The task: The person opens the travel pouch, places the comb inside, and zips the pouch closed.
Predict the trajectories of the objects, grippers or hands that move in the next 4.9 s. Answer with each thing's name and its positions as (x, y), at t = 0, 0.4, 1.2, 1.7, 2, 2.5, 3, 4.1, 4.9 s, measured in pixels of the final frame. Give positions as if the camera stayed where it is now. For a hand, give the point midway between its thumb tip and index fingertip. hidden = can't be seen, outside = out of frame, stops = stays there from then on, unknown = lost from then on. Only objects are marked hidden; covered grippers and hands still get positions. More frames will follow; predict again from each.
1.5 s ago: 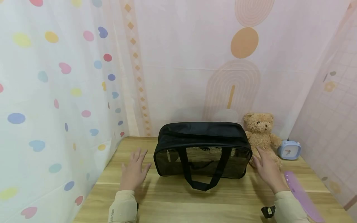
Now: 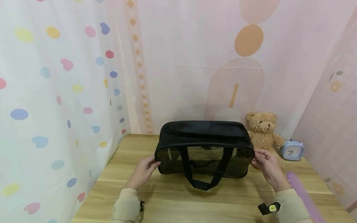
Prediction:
left hand: (154, 160) (153, 160) (153, 159) (153, 159) (153, 159) (153, 158) (154, 159) (153, 156) (149, 148)
right hand: (245, 150) (246, 148) (249, 139) (247, 135) (246, 133) (243, 132) (241, 130) (234, 129) (231, 127)

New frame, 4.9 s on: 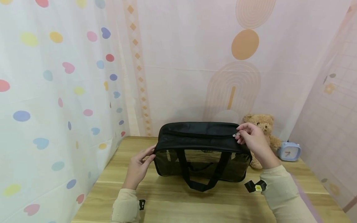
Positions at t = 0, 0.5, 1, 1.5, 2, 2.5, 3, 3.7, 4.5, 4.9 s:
right hand: (229, 129) (224, 128) (217, 128) (211, 127) (204, 126) (196, 127) (192, 128) (184, 128) (171, 128) (163, 127)

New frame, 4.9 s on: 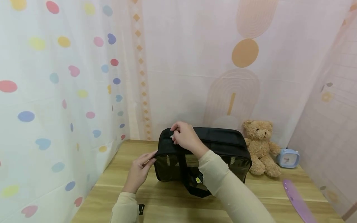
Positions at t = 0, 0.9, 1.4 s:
right hand: (165, 131) (149, 131) unknown

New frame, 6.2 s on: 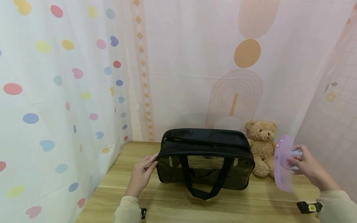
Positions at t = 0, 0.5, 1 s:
purple comb: (283, 164) (279, 146) (278, 134)
right hand: (281, 154) (278, 140) (277, 131)

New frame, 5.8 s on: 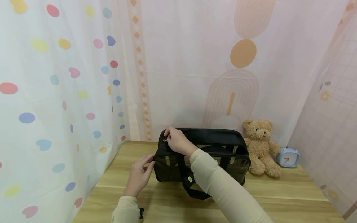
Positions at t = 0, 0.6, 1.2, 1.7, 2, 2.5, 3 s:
left hand: (148, 158) (152, 154) (150, 153) (157, 143) stops
right hand: (158, 136) (161, 137) (165, 138) (163, 138) (162, 139) (172, 140) (184, 138)

